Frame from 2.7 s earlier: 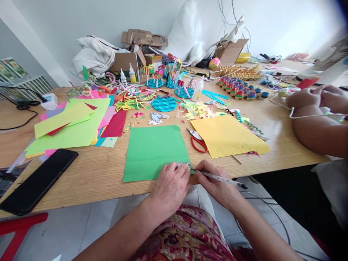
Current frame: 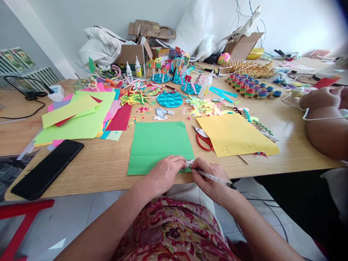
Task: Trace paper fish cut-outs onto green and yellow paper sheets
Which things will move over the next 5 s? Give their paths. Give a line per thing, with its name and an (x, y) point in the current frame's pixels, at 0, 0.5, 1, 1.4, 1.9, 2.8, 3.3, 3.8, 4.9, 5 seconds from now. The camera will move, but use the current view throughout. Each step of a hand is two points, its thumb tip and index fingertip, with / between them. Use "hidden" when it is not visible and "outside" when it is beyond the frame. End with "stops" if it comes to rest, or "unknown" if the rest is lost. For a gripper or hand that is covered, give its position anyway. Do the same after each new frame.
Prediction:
clear pen with black tip: (214, 178) (198, 192) (192, 193) (208, 176) (214, 180) (214, 176) (216, 177) (216, 175) (207, 169) (208, 170)
right hand: (195, 170)/(193, 173) (192, 174)/(189, 180) (186, 176)/(184, 181) (190, 172)/(188, 175) (193, 174)/(193, 177) (192, 172)/(190, 174) (193, 173)/(193, 177) (192, 172)/(193, 177) (187, 169)/(187, 174) (186, 169)/(187, 174)

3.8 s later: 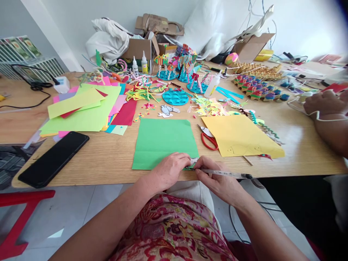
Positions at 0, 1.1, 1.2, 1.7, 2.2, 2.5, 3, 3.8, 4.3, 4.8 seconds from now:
clear pen with black tip: (222, 173) (213, 168) (214, 168) (237, 171) (215, 172) (218, 169) (226, 160) (220, 154) (224, 175) (222, 179)
white paper fish cut-out: (192, 162) (188, 162) (188, 163) (191, 163) (191, 162) (191, 158) (198, 143) (205, 136) stops
left hand: (187, 166)/(193, 168) (180, 163)/(189, 167) (180, 163)/(190, 167) (183, 162)/(192, 164) (184, 163)/(192, 163) (182, 165)/(189, 158) (190, 141)/(195, 144) (163, 166)/(172, 150) (168, 161)/(175, 153) (180, 154)/(182, 154)
right hand: (198, 170)/(198, 174) (192, 167)/(193, 172) (191, 167)/(192, 171) (210, 157)/(205, 156) (200, 160)/(192, 155) (201, 159)/(195, 153) (205, 146)/(204, 140) (218, 141)/(212, 135) (201, 160)/(199, 161) (203, 161)/(199, 159)

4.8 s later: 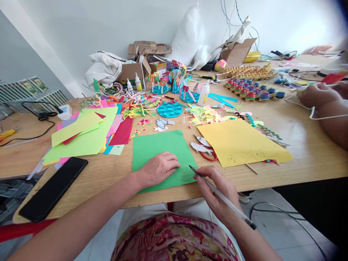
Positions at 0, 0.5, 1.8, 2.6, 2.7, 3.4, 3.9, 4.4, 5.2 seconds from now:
clear pen with black tip: (222, 196) (217, 192) (212, 192) (210, 192) (210, 192) (213, 193) (225, 191) (222, 196) (221, 197)
left hand: (178, 169)/(180, 169) (178, 173)/(181, 169) (179, 177)/(183, 168) (179, 176)/(183, 168) (179, 176)/(183, 168) (180, 176)/(183, 169) (181, 176)/(183, 168) (182, 184)/(182, 169) (182, 184)/(182, 170)
right hand: (200, 177)/(196, 175) (195, 177)/(193, 178) (192, 179)/(190, 180) (192, 178)/(190, 180) (192, 178)/(189, 180) (196, 178)/(193, 180) (199, 178)/(197, 181) (198, 185)/(197, 190) (197, 186)/(197, 192)

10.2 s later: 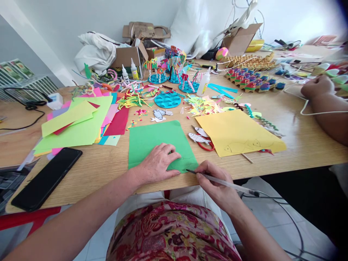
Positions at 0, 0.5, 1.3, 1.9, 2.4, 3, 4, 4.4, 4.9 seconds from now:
clear pen with black tip: (223, 183) (218, 182) (220, 182) (226, 181) (211, 171) stops
right hand: (197, 173)/(198, 178) (196, 174)/(194, 177) (197, 174)/(196, 178) (200, 172)/(200, 176) (191, 163)/(190, 166) stops

